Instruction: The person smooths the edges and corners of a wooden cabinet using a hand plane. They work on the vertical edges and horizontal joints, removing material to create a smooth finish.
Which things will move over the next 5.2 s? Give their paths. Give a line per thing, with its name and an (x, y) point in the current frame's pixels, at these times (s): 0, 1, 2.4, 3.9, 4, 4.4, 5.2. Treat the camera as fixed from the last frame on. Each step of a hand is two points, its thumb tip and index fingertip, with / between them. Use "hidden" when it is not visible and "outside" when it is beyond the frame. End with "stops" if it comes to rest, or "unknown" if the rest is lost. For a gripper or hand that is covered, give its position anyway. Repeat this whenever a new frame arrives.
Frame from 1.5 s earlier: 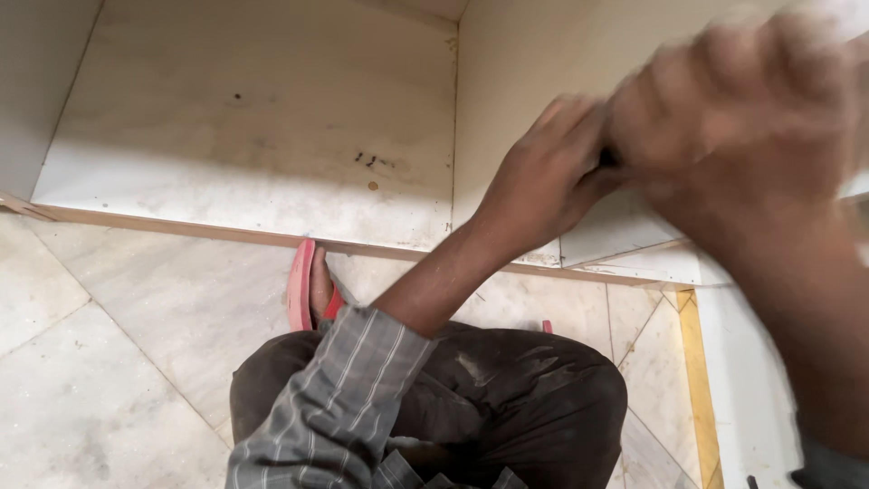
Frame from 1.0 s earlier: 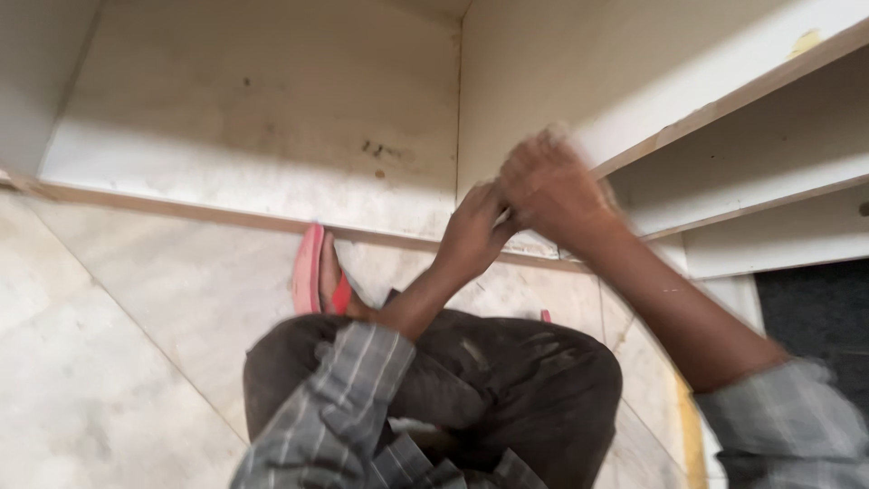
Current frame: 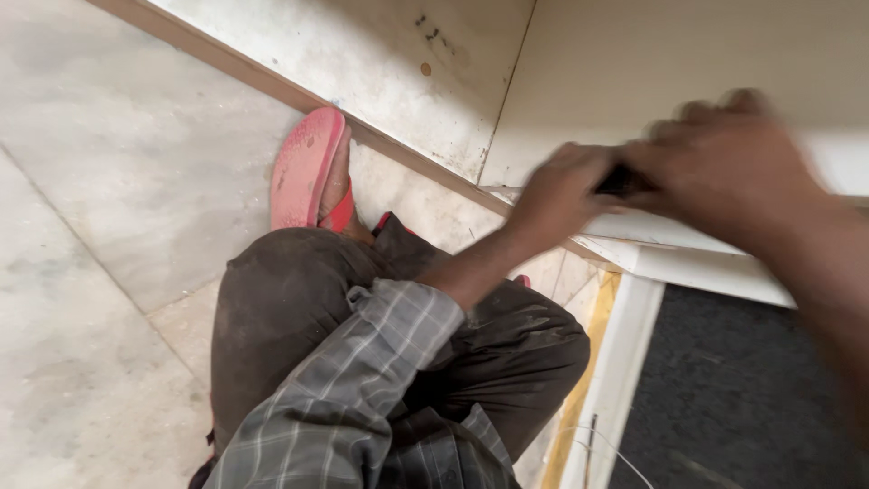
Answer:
small black hand plane with orange lever: (618, 178) (696, 185) (566, 191) (488, 190) (488, 192) (502, 199) (568, 261)
left hand: (624, 207)/(610, 167) (683, 222)/(682, 138) (481, 202)/(492, 202) (452, 136)/(465, 129) (454, 134)/(466, 128) (464, 133)/(477, 129) (601, 254)/(583, 219)
right hand: (644, 215)/(656, 166) (692, 216)/(686, 165) (590, 204)/(586, 182) (508, 203)/(506, 182) (510, 198)/(508, 183) (525, 201)/(521, 186) (584, 278)/(572, 244)

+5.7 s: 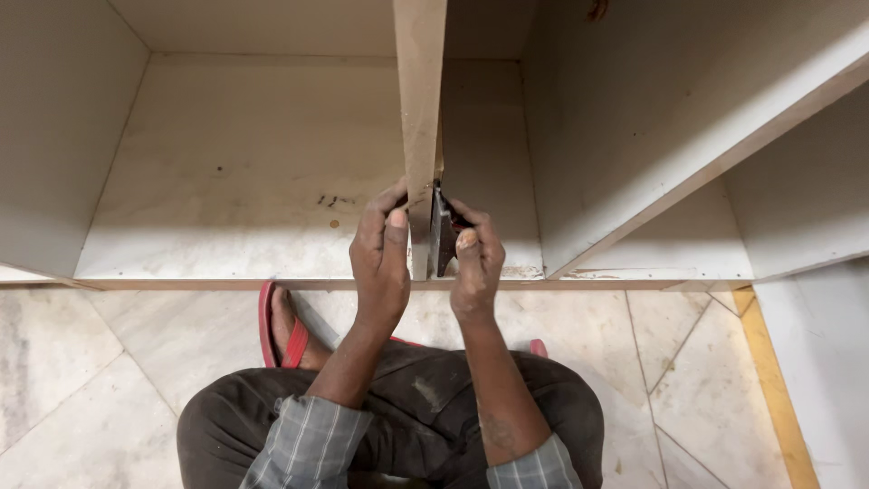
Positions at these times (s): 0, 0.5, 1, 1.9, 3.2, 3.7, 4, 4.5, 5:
small black hand plane with orange lever: (443, 234) (441, 250) (457, 234) (462, 239) (478, 250) (475, 248) (451, 241) (439, 248) (446, 252)
left hand: (401, 209)/(408, 182) (415, 255)/(416, 230) (451, 279)/(412, 217) (389, 249)/(428, 227) (446, 240)/(422, 225) (449, 252)/(434, 236) (503, 307)/(507, 274) (509, 292)/(487, 247) (500, 290)/(493, 262)
right hand: (467, 234)/(453, 206) (456, 253)/(446, 245) (480, 232)/(465, 234) (485, 236)/(466, 233) (507, 240)/(496, 243) (502, 241)/(490, 243) (459, 258)/(451, 248) (453, 258)/(464, 248) (448, 260)/(460, 246)

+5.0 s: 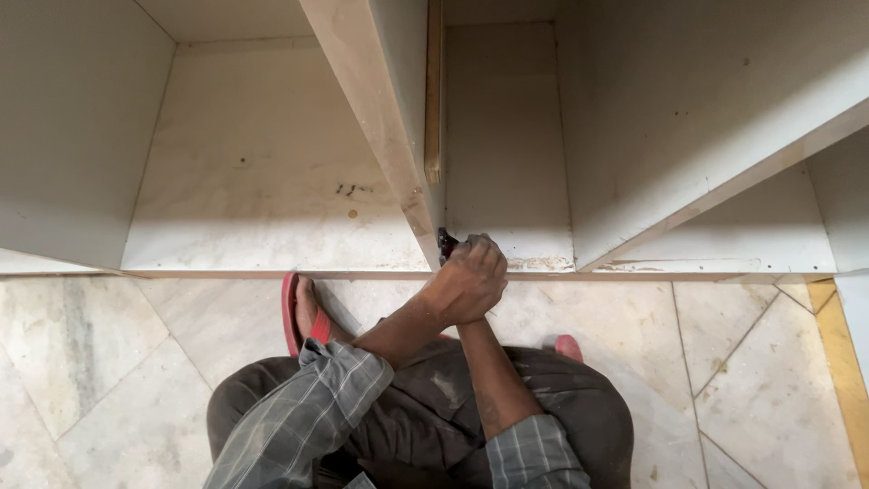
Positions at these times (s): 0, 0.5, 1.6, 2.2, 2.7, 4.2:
small black hand plane with orange lever: (447, 244) (425, 242) (433, 228) (422, 216) (429, 221) (411, 130)
left hand: (502, 283)/(493, 253) (502, 273)/(490, 248) (494, 276)/(492, 246) (497, 260)/(489, 226) (493, 270)/(486, 239) (529, 224)/(505, 163)
right hand: (454, 251)/(466, 236) (439, 245)/(458, 225) (434, 240)/(450, 228) (436, 231)/(457, 214) (427, 241)/(445, 226) (429, 194)/(449, 165)

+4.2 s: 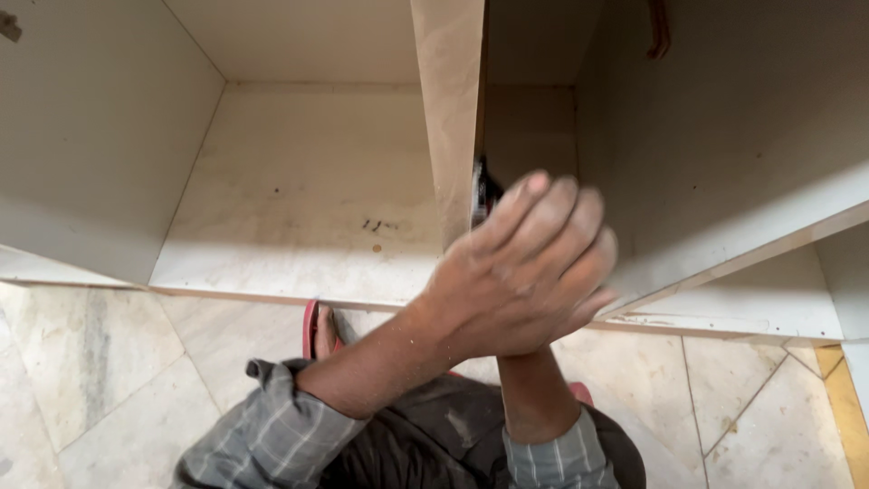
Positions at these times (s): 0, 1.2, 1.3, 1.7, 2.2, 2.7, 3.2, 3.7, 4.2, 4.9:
small black hand plane with orange lever: (485, 193) (482, 128) (477, 157) (466, 284) (485, 121) (468, 263) (478, 254) (477, 71) (476, 270) (483, 239)
left hand: (605, 296)/(586, 238) (615, 263)/(583, 187) (609, 287)/(584, 206) (533, 350)/(531, 311) (629, 288)/(613, 184) (545, 345)/(543, 292) (558, 344)/(552, 291) (637, 233)/(600, 138) (553, 344)/(551, 297) (586, 338)/(577, 268)
right hand: (485, 248)/(507, 224) (479, 229)/(507, 195) (481, 234)/(506, 201) (492, 306)/(491, 278) (470, 245)/(491, 217) (466, 284)/(484, 261) (473, 276)/(488, 258) (473, 213)/(490, 189) (474, 282)/(487, 266) (471, 259)/(479, 242)

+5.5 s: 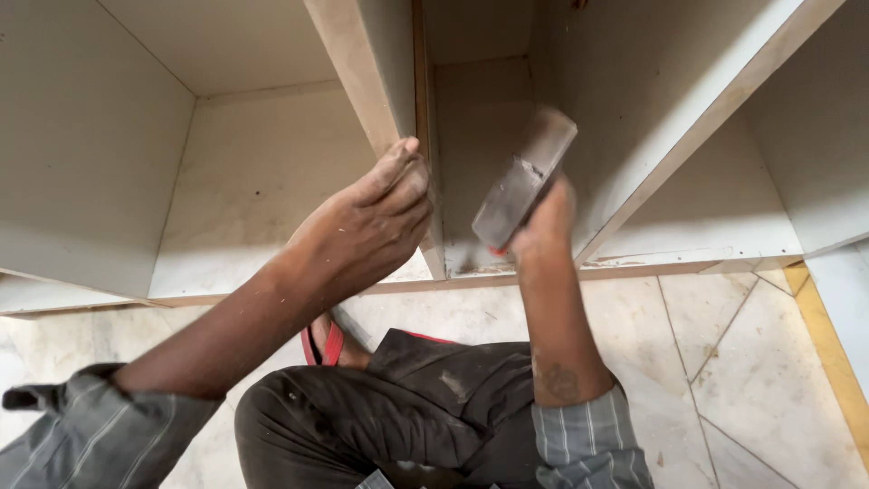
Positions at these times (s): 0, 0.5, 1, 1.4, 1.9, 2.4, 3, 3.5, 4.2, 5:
small black hand plane with orange lever: (524, 179) (485, 241) (436, 236) (431, 233) (422, 222) (423, 201) (408, 198) (397, 216) (402, 247) (415, 168)
left hand: (405, 225)/(413, 183) (420, 227)/(419, 215) (441, 260)/(402, 216) (433, 258)/(401, 217) (375, 219)/(365, 177) (344, 125)/(341, 47) (336, 118)/(408, 102) (310, 73)/(325, 15) (319, 87)/(327, 27) (350, 92)/(355, 37)
right hand: (551, 165)/(531, 157) (509, 218)/(497, 219) (464, 218)/(454, 232) (433, 232)/(442, 230) (409, 246)/(433, 225) (409, 222)/(428, 221) (399, 205)/(416, 215) (395, 213)/(407, 218) (400, 236)/(414, 244) (428, 158)/(436, 172)

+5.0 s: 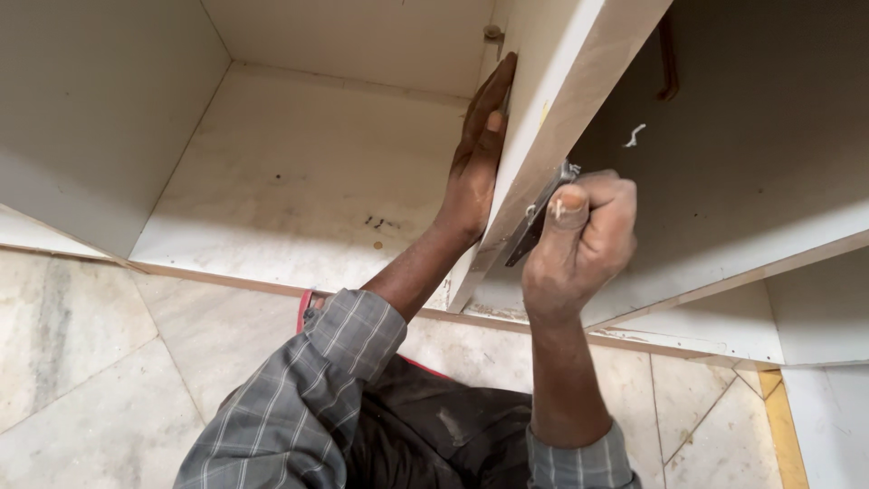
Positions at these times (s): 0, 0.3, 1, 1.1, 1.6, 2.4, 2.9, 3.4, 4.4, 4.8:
small black hand plane with orange lever: (543, 213) (499, 269) (551, 322) (523, 344) (514, 316) (555, 207) (561, 200) (527, 241) (519, 267) (574, 211)
left hand: (494, 122)/(504, 69) (491, 113)/(503, 63) (511, 332)/(497, 283) (516, 376)/(519, 313) (514, 305)/(505, 286) (525, 127)/(505, 44) (525, 120)/(529, 25) (515, 126)/(518, 40) (514, 99)/(522, 54) (528, 108)/(531, 56)
right hand: (568, 209)/(559, 220) (500, 272)/(504, 280) (592, 288)/(568, 284) (558, 310)/(538, 309) (540, 336)/(534, 309) (591, 184)/(580, 162) (597, 152)/(584, 160) (558, 197)/(547, 204) (543, 233)/(531, 239) (604, 195)/(589, 197)

